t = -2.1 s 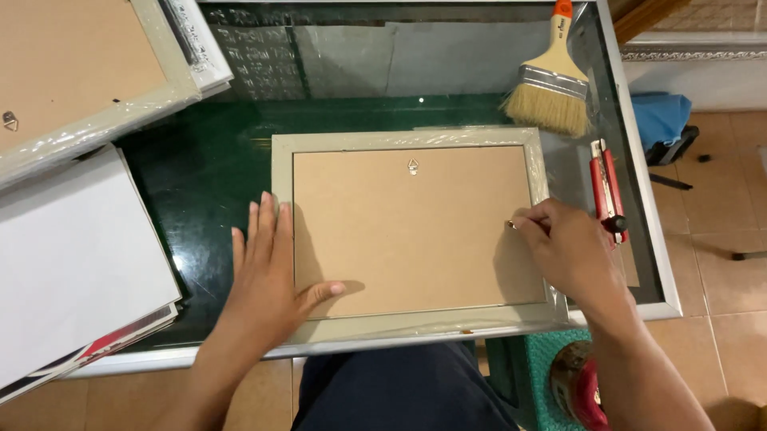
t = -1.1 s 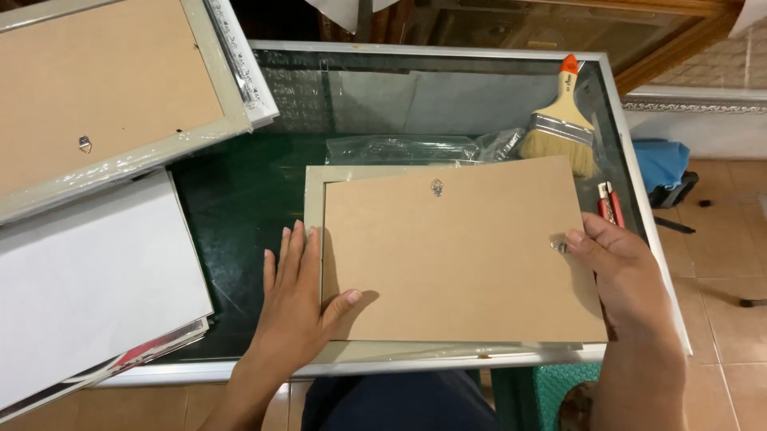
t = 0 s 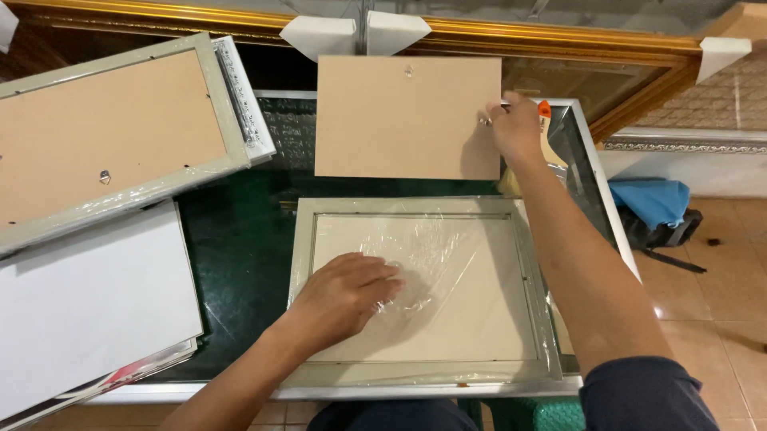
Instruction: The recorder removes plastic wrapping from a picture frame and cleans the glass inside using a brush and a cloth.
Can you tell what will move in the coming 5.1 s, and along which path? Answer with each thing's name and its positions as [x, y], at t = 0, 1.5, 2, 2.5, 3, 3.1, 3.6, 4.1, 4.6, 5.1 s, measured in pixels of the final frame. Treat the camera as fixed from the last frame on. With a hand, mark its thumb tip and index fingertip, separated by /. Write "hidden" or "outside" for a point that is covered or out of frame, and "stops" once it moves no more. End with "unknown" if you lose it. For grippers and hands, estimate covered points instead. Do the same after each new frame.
brown backing board with metal hangers: [409, 117] [389, 141] stops
clear plastic film: [419, 269] [436, 160] [411, 283] [413, 277] [414, 278] [414, 278] [414, 278] [413, 284] [413, 226] [398, 140]
left hand: [382, 297]/[396, 283] [356, 167]/[352, 151] [359, 412]/[348, 331] [366, 387]/[363, 335] [363, 388]/[358, 335] [362, 398]/[331, 331] [331, 375]/[300, 314] [340, 366]/[335, 359] [310, 242]/[278, 199] [318, 287]/[299, 244]
right hand: [487, 107]/[482, 102] [554, 180]/[551, 179] [485, 395]/[486, 348] [476, 380]/[480, 326] [473, 379]/[486, 328] [471, 383]/[510, 323] [514, 349]/[532, 311] [506, 336]/[504, 320] [568, 220]/[592, 193] [514, 280]/[512, 260]

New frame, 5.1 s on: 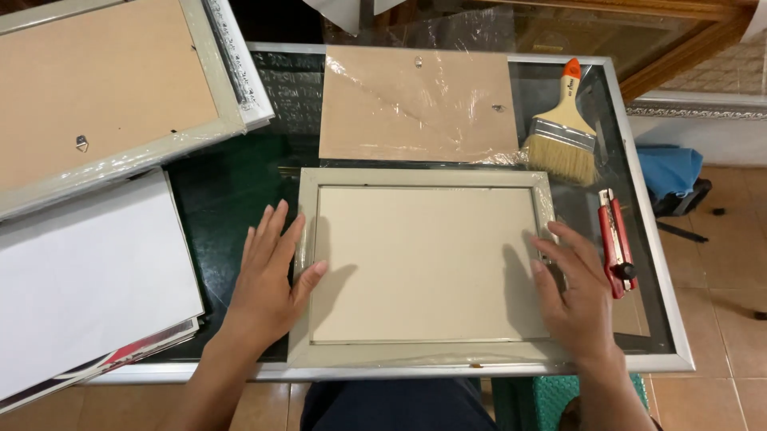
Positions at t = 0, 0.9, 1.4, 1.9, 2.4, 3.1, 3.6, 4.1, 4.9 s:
cream cardboard sheet: [428, 262] [428, 262] [428, 262] [441, 250] [457, 214] [453, 179] [612, 410] hidden hidden
left hand: [324, 267]/[303, 220] [321, 253]/[315, 218] [331, 265]/[319, 229] [332, 259]/[313, 219] [301, 233]/[302, 220] [315, 189]/[323, 161] [320, 184]/[313, 153] [325, 185]/[309, 149] [312, 301]/[281, 259]
right hand: [536, 265]/[535, 243] [548, 224]/[540, 210] [546, 237]/[532, 224] [537, 233]/[540, 194] [597, 235]/[607, 211] [545, 190]/[545, 172] [686, 395]/[699, 390] unknown

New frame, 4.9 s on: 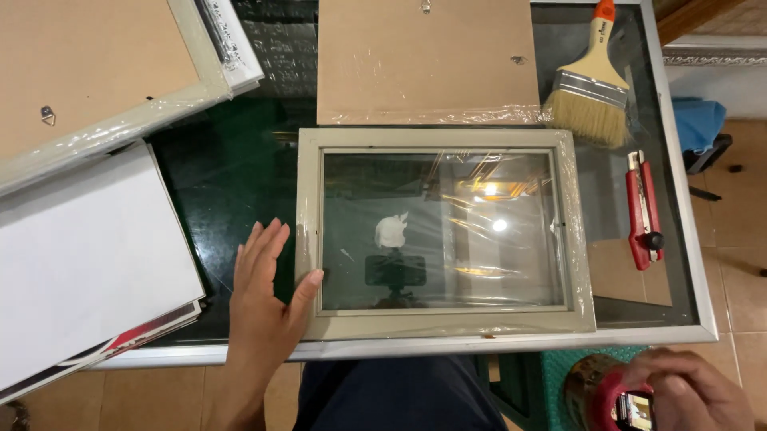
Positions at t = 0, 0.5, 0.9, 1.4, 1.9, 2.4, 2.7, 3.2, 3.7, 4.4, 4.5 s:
wide paintbrush with orange tip: [593, 79] [593, 79] [593, 79] [595, 77] [412, 159] [557, 172] [619, 187] [329, 248] [569, 236] [371, 292] [389, 285]
left hand: [316, 273]/[282, 229] [314, 273]/[293, 231] [315, 272]/[289, 226] [312, 268]/[287, 222] [314, 271]/[289, 224] [310, 271]/[287, 226] [313, 271]/[289, 222] [314, 273]/[293, 219] [317, 270]/[294, 223] [310, 266]/[305, 223] [312, 268]/[308, 226]
right hand: [657, 381]/[634, 370] [559, 280]/[580, 235] [597, 150]/[637, 117] [551, 86]/[599, 87] [415, 208]/[439, 106] [537, 223]/[543, 147] [581, 226]/[577, 155] [333, 309]/[318, 229] [559, 285]/[560, 239] [370, 331]/[378, 266] [385, 331]/[384, 273]

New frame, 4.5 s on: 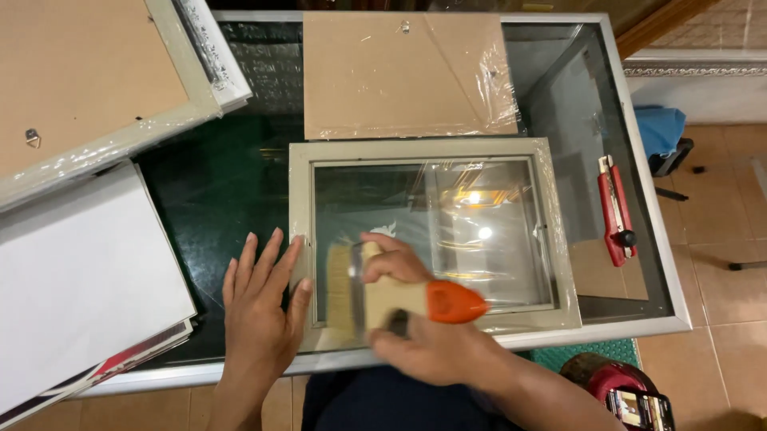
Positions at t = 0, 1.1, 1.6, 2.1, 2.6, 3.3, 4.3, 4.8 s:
wide paintbrush with orange tip: [383, 295] [551, 315] [492, 171] [448, 160] [473, 330] [348, 170] [438, 183] [511, 155]
left hand: [305, 283]/[299, 241] [362, 355]/[297, 256] [362, 354]/[297, 255] [364, 356]/[289, 252] [367, 354]/[287, 247] [365, 353]/[284, 248] [364, 359]/[290, 253] [364, 352]/[290, 251]
right hand: [381, 340]/[377, 284] [561, 331]/[537, 296] [495, 190]/[486, 168] [452, 176]/[443, 147] [481, 331]/[449, 312] [359, 208]/[336, 180] [427, 186]/[431, 149] [509, 163]/[495, 110]

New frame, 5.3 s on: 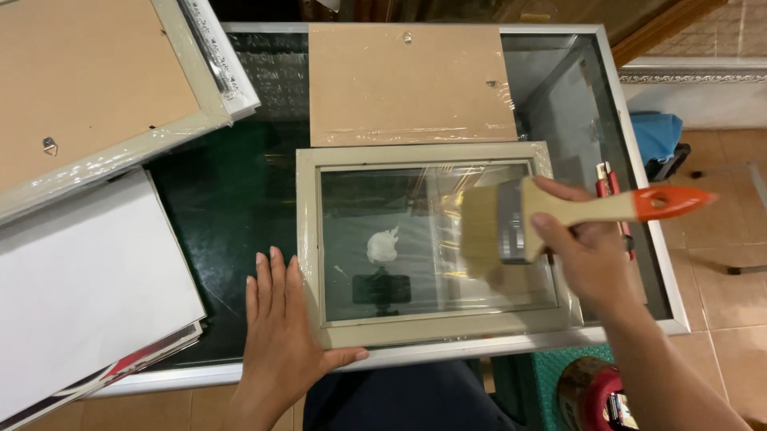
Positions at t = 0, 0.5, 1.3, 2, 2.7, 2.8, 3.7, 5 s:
wide paintbrush with orange tip: [545, 215] [473, 210] [362, 282] [363, 315] [415, 245] [456, 160] [424, 259] [528, 233]
left hand: [368, 355]/[292, 256] [368, 357]/[290, 255] [369, 353]/[286, 256] [368, 352]/[288, 254] [368, 361]/[288, 256] [368, 359]/[289, 258] [366, 357]/[289, 258] [529, 257]/[517, 223]
right hand: [537, 217]/[536, 183] [477, 225]/[467, 168] [369, 289]/[362, 235] [378, 324]/[359, 300] [424, 261]/[417, 242] [454, 179]/[456, 166] [442, 287]/[437, 257] [540, 105]/[512, 113]

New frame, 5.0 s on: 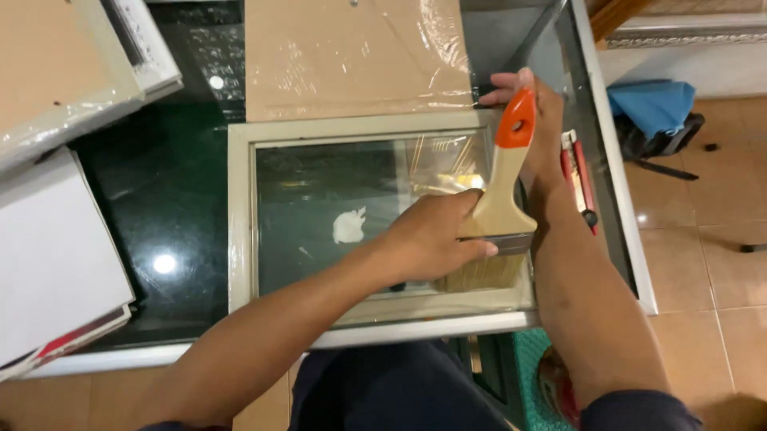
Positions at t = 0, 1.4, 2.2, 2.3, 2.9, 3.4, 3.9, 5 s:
wide paintbrush with orange tip: [496, 215] [508, 89] [426, 246] [413, 233] [381, 196] [338, 206] [297, 209] [205, 182]
left hand: [494, 243]/[487, 204] [493, 127]/[494, 83] [420, 264]/[419, 226] [410, 250]/[400, 223] [379, 209]/[371, 182] [335, 210]/[321, 186] [296, 221]/[277, 205] [198, 155]/[205, 140]
right hand: [525, 64]/[498, 75] [575, 73]/[526, 85] [559, 67]/[515, 80] [556, 66]/[514, 81] [558, 62]/[518, 80] [556, 65]/[516, 81] [556, 63]/[516, 81] [506, 128]/[529, 105]

